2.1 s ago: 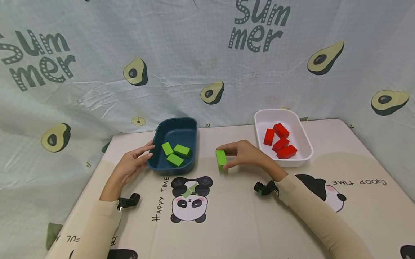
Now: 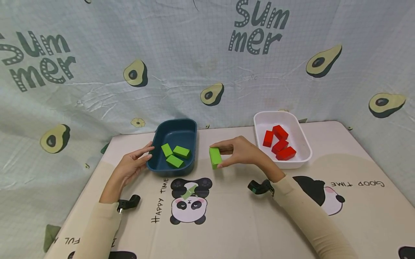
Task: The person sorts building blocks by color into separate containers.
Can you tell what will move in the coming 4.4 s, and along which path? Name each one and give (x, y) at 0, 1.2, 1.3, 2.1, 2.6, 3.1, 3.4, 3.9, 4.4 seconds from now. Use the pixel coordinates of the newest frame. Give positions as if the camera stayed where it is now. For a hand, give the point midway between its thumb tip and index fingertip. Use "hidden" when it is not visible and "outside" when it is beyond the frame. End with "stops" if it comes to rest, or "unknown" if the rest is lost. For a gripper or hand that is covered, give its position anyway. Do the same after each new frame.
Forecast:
green block: (215, 158) (211, 158) (211, 157) (208, 152) (204, 151) (201, 151) (199, 150) (197, 150) (193, 148)
right hand: (212, 158) (208, 158) (208, 158) (204, 153) (200, 152) (197, 152) (196, 151) (194, 151) (190, 149)

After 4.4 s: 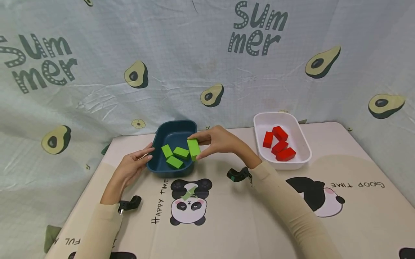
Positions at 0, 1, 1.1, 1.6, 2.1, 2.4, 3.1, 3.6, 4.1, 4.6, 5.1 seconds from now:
green block: (193, 149) (192, 146) (192, 147) (190, 146) (187, 145) (185, 144) (183, 144) (182, 141) (180, 141) (179, 141) (179, 145)
right hand: (190, 150) (188, 147) (188, 147) (187, 147) (184, 145) (182, 145) (179, 145) (179, 142) (177, 141) (176, 141) (176, 146)

